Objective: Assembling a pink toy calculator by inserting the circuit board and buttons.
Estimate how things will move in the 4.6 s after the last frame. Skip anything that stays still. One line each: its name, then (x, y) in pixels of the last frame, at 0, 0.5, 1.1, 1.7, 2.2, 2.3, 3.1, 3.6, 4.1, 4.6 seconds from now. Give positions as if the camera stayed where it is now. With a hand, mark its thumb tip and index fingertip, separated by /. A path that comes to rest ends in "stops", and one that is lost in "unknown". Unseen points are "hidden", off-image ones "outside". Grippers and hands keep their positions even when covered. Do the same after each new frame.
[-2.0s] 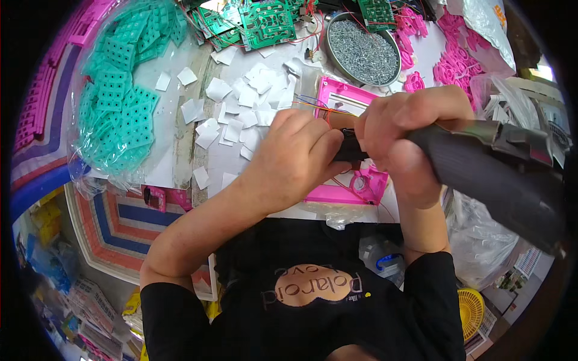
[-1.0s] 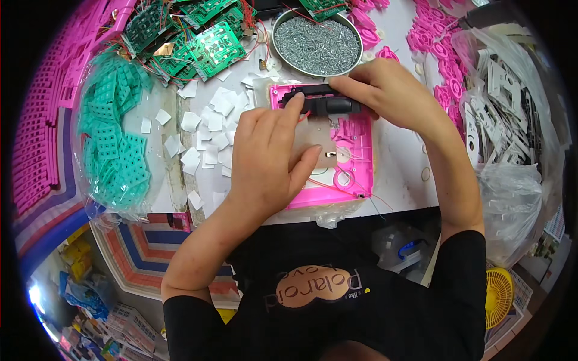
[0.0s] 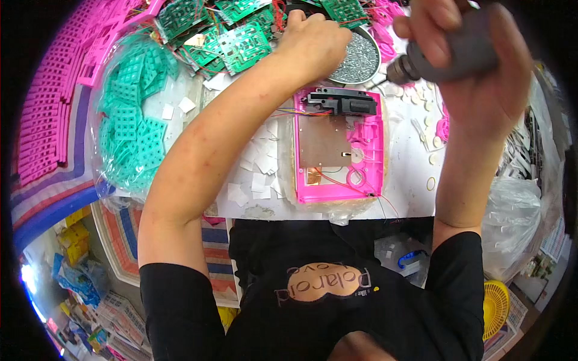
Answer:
dark gray electric screwdriver: (459, 50) (492, 120) (492, 106) (465, 69) (504, 65) stops
pink toy casing with wired board installed: (339, 146) (339, 146) (339, 146) (339, 153) (180, 231) (154, 275) hidden hidden hidden hidden
black plastic roller mechanism: (340, 102) (340, 102) (343, 106) (344, 110) (129, 208) (131, 248) hidden hidden hidden hidden
pink wheel-shaped knob: hidden hidden hidden hidden (438, 58) (438, 58) (421, 59) (357, 157) (348, 157) (346, 158)
pink toy casing with keypad grid: hidden hidden hidden hidden hidden hidden hidden hidden (87, 60) (100, 52)
left hand: (342, 52)/(336, 45) (367, 126)/(363, 119) (365, 127)/(364, 113) (344, 120)/(347, 100) (156, 225)/(126, 173) (141, 259)/(133, 227) (256, 262)/(254, 244) (334, 192)/(348, 167) (330, 176)/(343, 141) (101, 77)/(75, 58)
right hand: (519, 46)/outside (522, 136)/(510, 70) (500, 131)/(488, 73) (387, 62)/(399, 62) (474, 39)/(470, 26) (450, 45)/(449, 38) (419, 50)/(415, 40) (357, 152)/(360, 144) (362, 162)/(361, 151) (357, 164)/(356, 154)

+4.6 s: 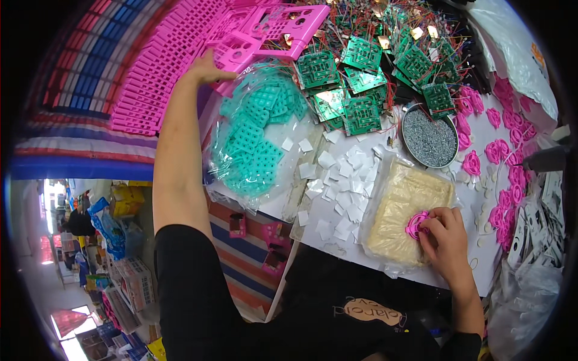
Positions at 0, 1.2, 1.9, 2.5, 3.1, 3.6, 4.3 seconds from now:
pink wheel-shaped knob: (418, 226) (430, 227) stops
pink toy casing with keypad grid: (233, 56) (395, 201) (402, 211) (427, 197) (412, 199) (410, 199) (397, 203)
white printed faceplate: hidden hidden (410, 227) (392, 199) (399, 206) (397, 210) (389, 210)
left hand: (229, 78)/(204, 47) (364, 205)/(364, 166) (367, 203)/(378, 178) (360, 194)/(367, 150) (375, 197)/(378, 161) (372, 201)/(374, 165) (367, 199)/(375, 168)
right hand: (423, 234)/(426, 225) (557, 198)/(559, 187) (435, 226)/(468, 187) (453, 216)/(443, 198) (438, 221)/(427, 201) (427, 231)/(428, 199) (409, 223)/(418, 186)

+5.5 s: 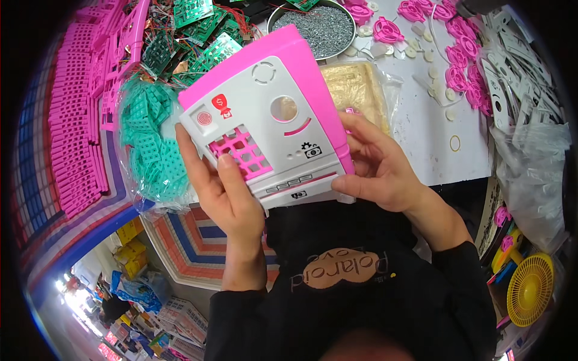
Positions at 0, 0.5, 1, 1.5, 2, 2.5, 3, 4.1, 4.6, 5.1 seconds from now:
pink toy casing with keypad grid: (269, 113) (273, 117) (263, 113) (261, 125) (269, 118) (317, 155) (318, 124) (339, 125) (333, 124) (331, 122)
white printed faceplate: (265, 134) (255, 147) (245, 146) (245, 153) (265, 142) (308, 173) (309, 135) (330, 92) (325, 93) (324, 91)
left hand: (222, 148)/(182, 120) (255, 164)/(198, 126) (315, 196)/(188, 134) (318, 210)/(197, 131) (190, 146)/(192, 114) (229, 117)/(258, 130) (238, 135)/(264, 155) (279, 158)/(286, 147) (288, 183)/(306, 169) (317, 170)/(334, 138)
right hand: (333, 192)/(320, 116) (325, 204)/(310, 133) (321, 203)/(313, 130) (321, 204)/(302, 142) (341, 180)/(327, 139) (353, 178)/(344, 111) (359, 133)/(347, 79) (389, 120)/(372, 102) (401, 157)/(368, 127) (398, 159)/(365, 130)

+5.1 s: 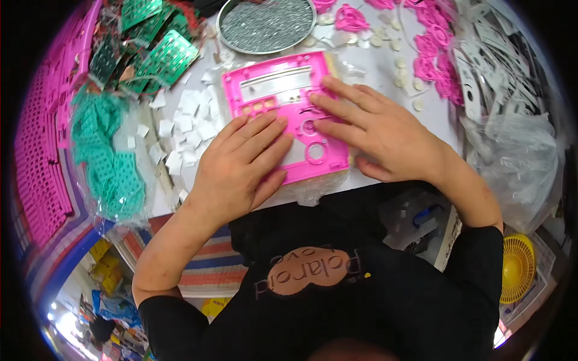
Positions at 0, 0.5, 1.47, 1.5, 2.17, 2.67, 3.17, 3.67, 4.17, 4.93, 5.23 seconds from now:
dark gray electric screwdriver: hidden hidden hidden hidden hidden hidden hidden (394, 7) (481, 136) (478, 110) (470, 107)
left hand: (275, 173)/(290, 137) (277, 172)/(291, 138) (288, 142)/(295, 121) (289, 143)/(296, 121) (288, 137)/(305, 128) (287, 136)/(306, 124) (265, 27)/(259, 22) (265, 18)/(256, 18) (318, 146)/(317, 143) (316, 156)/(308, 120) (304, 172)/(314, 135)
right hand: (362, 154)/(324, 126) (400, 61)/(398, 52) (327, 120)/(332, 118) (324, 119)/(330, 117) (320, 114)/(327, 106) unknown

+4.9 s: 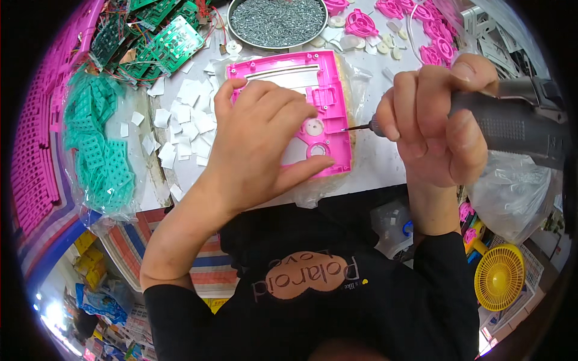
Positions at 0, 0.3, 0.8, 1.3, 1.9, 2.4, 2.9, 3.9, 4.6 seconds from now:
dark gray electric screwdriver: (492, 120) (486, 115) (455, 111) (474, 50) (470, 9) hidden hidden hidden hidden
teal rubber keypad: hidden hidden hidden hidden (76, 148) (273, 172) (280, 220) (256, 121) (262, 125)
left hand: (317, 157)/(312, 120) (302, 174)/(315, 136) (300, 160)/(302, 142) (161, 118)/(156, 104) (82, 154)/(72, 143) (267, 176)/(242, 111) (251, 180)/(212, 116) (175, 106)/(162, 74) outside
right hand: (466, 141)/(451, 65) (448, 133)/(432, 55) (318, 121)/(332, 92) (498, 43)/outside unknown

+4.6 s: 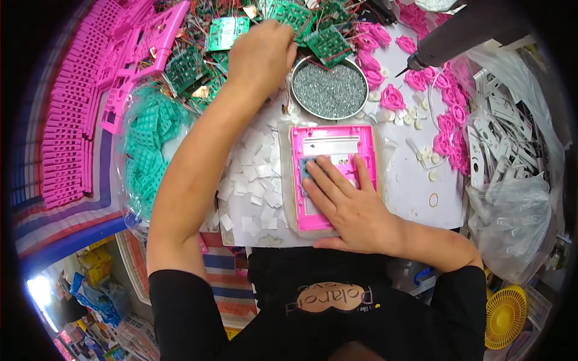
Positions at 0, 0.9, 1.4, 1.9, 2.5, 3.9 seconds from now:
green and brown wired circuit board: hidden (325, 47) (277, 176) (264, 173) (258, 181) (327, 260)
left hand: (292, 45)/(284, 38) (350, 100)/(372, 73) (283, 184)/(274, 150) (254, 180)/(260, 151) (248, 186)/(259, 157) (320, 268)/(330, 255)
right hand: (317, 243)/(311, 180) (367, 67)/(340, 34) (300, 166)/(292, 120) (356, 144)/(341, 119) (328, 166)/(331, 99) (423, 261)/(430, 222)

